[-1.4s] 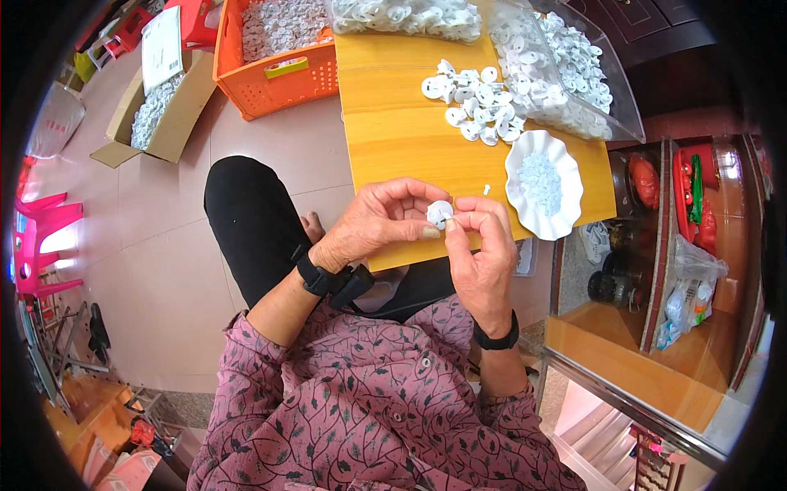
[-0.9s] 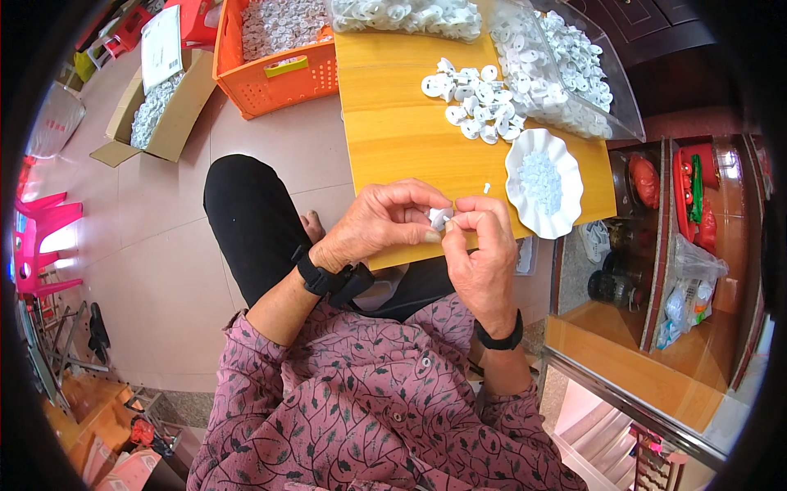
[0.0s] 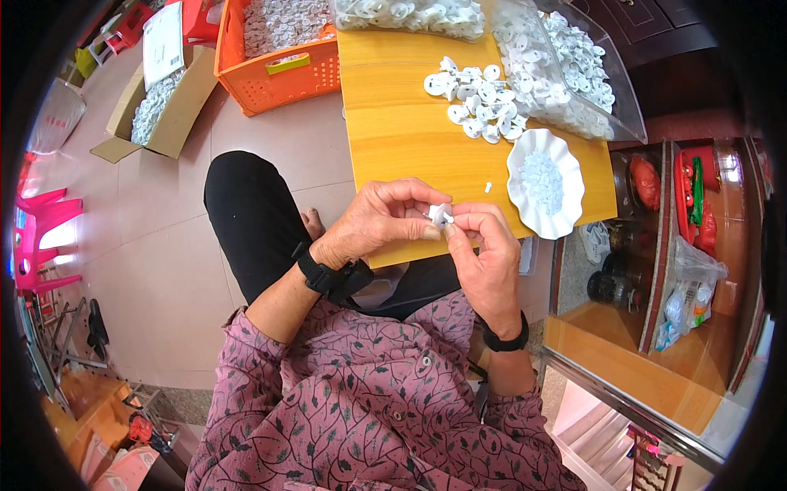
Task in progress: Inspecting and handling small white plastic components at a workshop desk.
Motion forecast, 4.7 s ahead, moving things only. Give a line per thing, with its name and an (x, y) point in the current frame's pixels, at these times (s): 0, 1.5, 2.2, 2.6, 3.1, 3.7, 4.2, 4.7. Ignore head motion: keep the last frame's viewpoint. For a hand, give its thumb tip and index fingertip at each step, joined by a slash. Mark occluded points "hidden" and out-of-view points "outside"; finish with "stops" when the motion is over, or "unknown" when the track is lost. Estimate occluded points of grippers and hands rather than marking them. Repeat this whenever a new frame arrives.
white round plastic cap: (440, 216) (438, 217) (434, 199) (410, 158) hidden hidden hidden hidden
white round plastic cap: (434, 85) (434, 85) (434, 85) (434, 85) (434, 85) (434, 85) (436, 99) (424, 162)
small white plastic pin: hidden hidden (432, 240) (428, 244) hidden hidden hidden (465, 223)
left hand: (433, 233)/(448, 203) (433, 232)/(447, 206) (428, 216)/(440, 185) (406, 160)/(412, 143) outside (398, 42)/(394, 43) (433, 102)/(429, 92) (417, 162)/(422, 147)
right hand: (454, 227)/(460, 222) (455, 219)/(459, 217) (459, 234)/(462, 225) (435, 263)/(437, 238) (441, 260)/(437, 251) (453, 257)/(455, 251) (452, 245)/(453, 242) (464, 227)/(460, 227)

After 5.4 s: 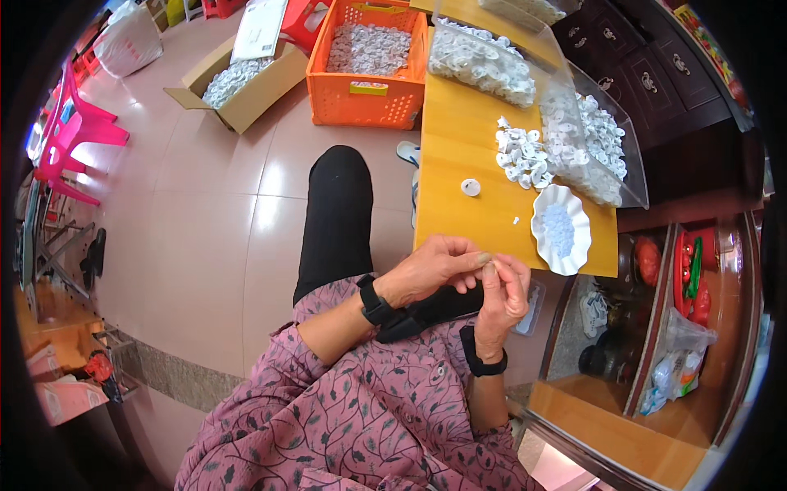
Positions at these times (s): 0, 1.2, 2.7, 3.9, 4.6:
white round plastic cap: (471, 187) (471, 187) (479, 227) stops
left hand: (483, 253)/(483, 267) (466, 250)/(466, 260) (468, 235)/(472, 219) (474, 253)/(475, 228) (470, 242)/(475, 228)
right hand: (487, 268)/(490, 261) (473, 265)/(476, 257) (484, 243)/(486, 239) stops

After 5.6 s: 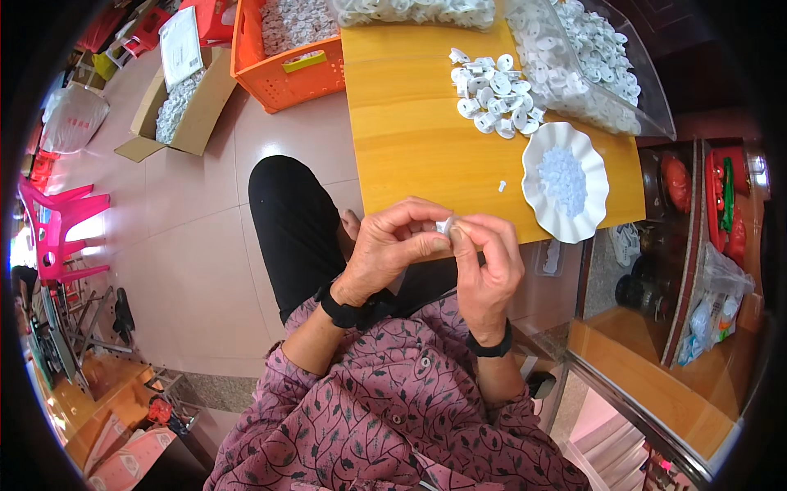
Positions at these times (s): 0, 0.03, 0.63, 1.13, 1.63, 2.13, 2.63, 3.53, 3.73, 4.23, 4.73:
white round plastic cap: (445, 227) (445, 226) (446, 226) (445, 227) (445, 228) (444, 225) (441, 226) (421, 61) hidden hidden hidden
small white plastic pin: (502, 185) (502, 185) (502, 185) (502, 185) (502, 185) (502, 185) (502, 185) (490, 211) (488, 215) (491, 217) (487, 229)
left hand: (442, 242)/(448, 218) (442, 241)/(448, 217) (444, 239)/(448, 218) (445, 241)/(448, 220) (446, 242)/(449, 221) (444, 238)/(447, 217) (442, 239)/(446, 218) (413, 49)/(422, 51) outside (460, 33)/(454, 31) (452, 141)/(467, 129)
right hand: (459, 231)/(466, 224) (459, 231)/(466, 224) (461, 230)/(466, 228) (462, 229)/(465, 229) (461, 229)/(463, 230) (457, 230)/(462, 230) (458, 229)/(460, 231) (490, 225)/(491, 198) (493, 226)/(494, 204) (497, 228)/(497, 212) (490, 234)/(493, 224)

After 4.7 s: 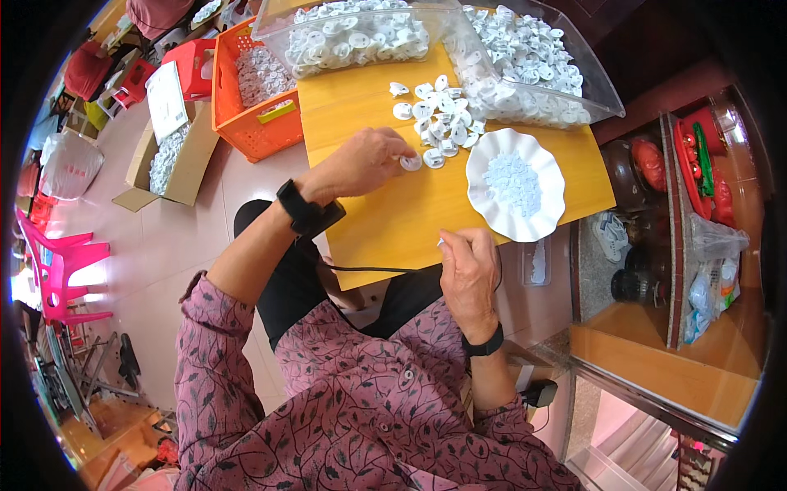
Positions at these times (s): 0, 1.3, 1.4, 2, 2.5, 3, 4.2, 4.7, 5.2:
small white plastic pin: (440, 242) (415, 237) hidden hidden hidden hidden hidden hidden hidden
left hand: (400, 167)/(413, 154) (401, 246)/(408, 232) (401, 250)/(408, 231) (398, 256)/(402, 223) (389, 245)/(404, 222) (397, 256)/(407, 225) (395, 256)/(406, 225) (403, 263)/(411, 233) (404, 264)/(411, 235)
right hand: (446, 246)/(448, 237) (424, 239)/(428, 239) (421, 243)/(425, 243) (418, 249)/(425, 244) (419, 249)/(425, 244) (417, 253)/(424, 248) (417, 255)/(420, 251) stops

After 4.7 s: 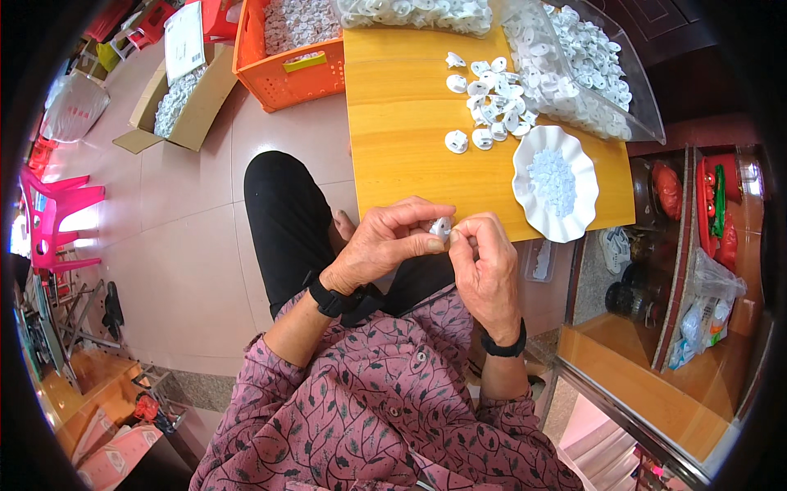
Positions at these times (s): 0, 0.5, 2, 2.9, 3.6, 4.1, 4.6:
white round plastic cap: (456, 141) (456, 141) (456, 141) (434, 169) (442, 205) (444, 220) (445, 223)
small white plastic pin: hidden hidden (478, 225) (478, 225) (479, 239) (455, 232) (450, 227)
left hand: (439, 242)/(451, 213) (440, 244)/(451, 215) (456, 61)/(452, 60) (436, 172)/(432, 161) (415, 203)/(439, 186) (425, 223)/(437, 201) (432, 236)/(442, 208)
right hand: (456, 235)/(463, 233) (452, 235)/(459, 234) (516, 216)/(535, 203) (506, 233)/(504, 221) (490, 251)/(489, 242) (462, 240)/(468, 237) (457, 232)/(467, 231)

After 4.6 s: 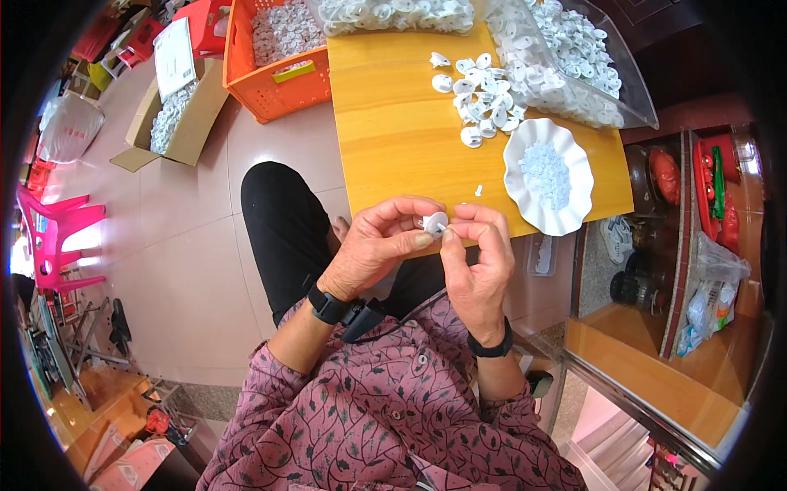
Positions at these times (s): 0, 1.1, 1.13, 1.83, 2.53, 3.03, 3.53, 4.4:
small white plastic pin: (443, 227) (438, 227) (438, 227) (446, 223) (451, 211) stops
left hand: (424, 238)/(434, 209) (424, 236)/(431, 214) (424, 236)/(431, 214) (421, 230)/(430, 208) (422, 229)/(428, 206) (426, 237)/(432, 213) (427, 230)/(434, 210) (428, 25)/(428, 24)
right hand: (450, 232)/(460, 231) (447, 236)/(454, 229) (447, 236)/(454, 229) (455, 230)/(461, 228) (439, 229)/(446, 228) (442, 227)/(450, 229) (449, 226)/(451, 229) (470, 237)/(471, 232)

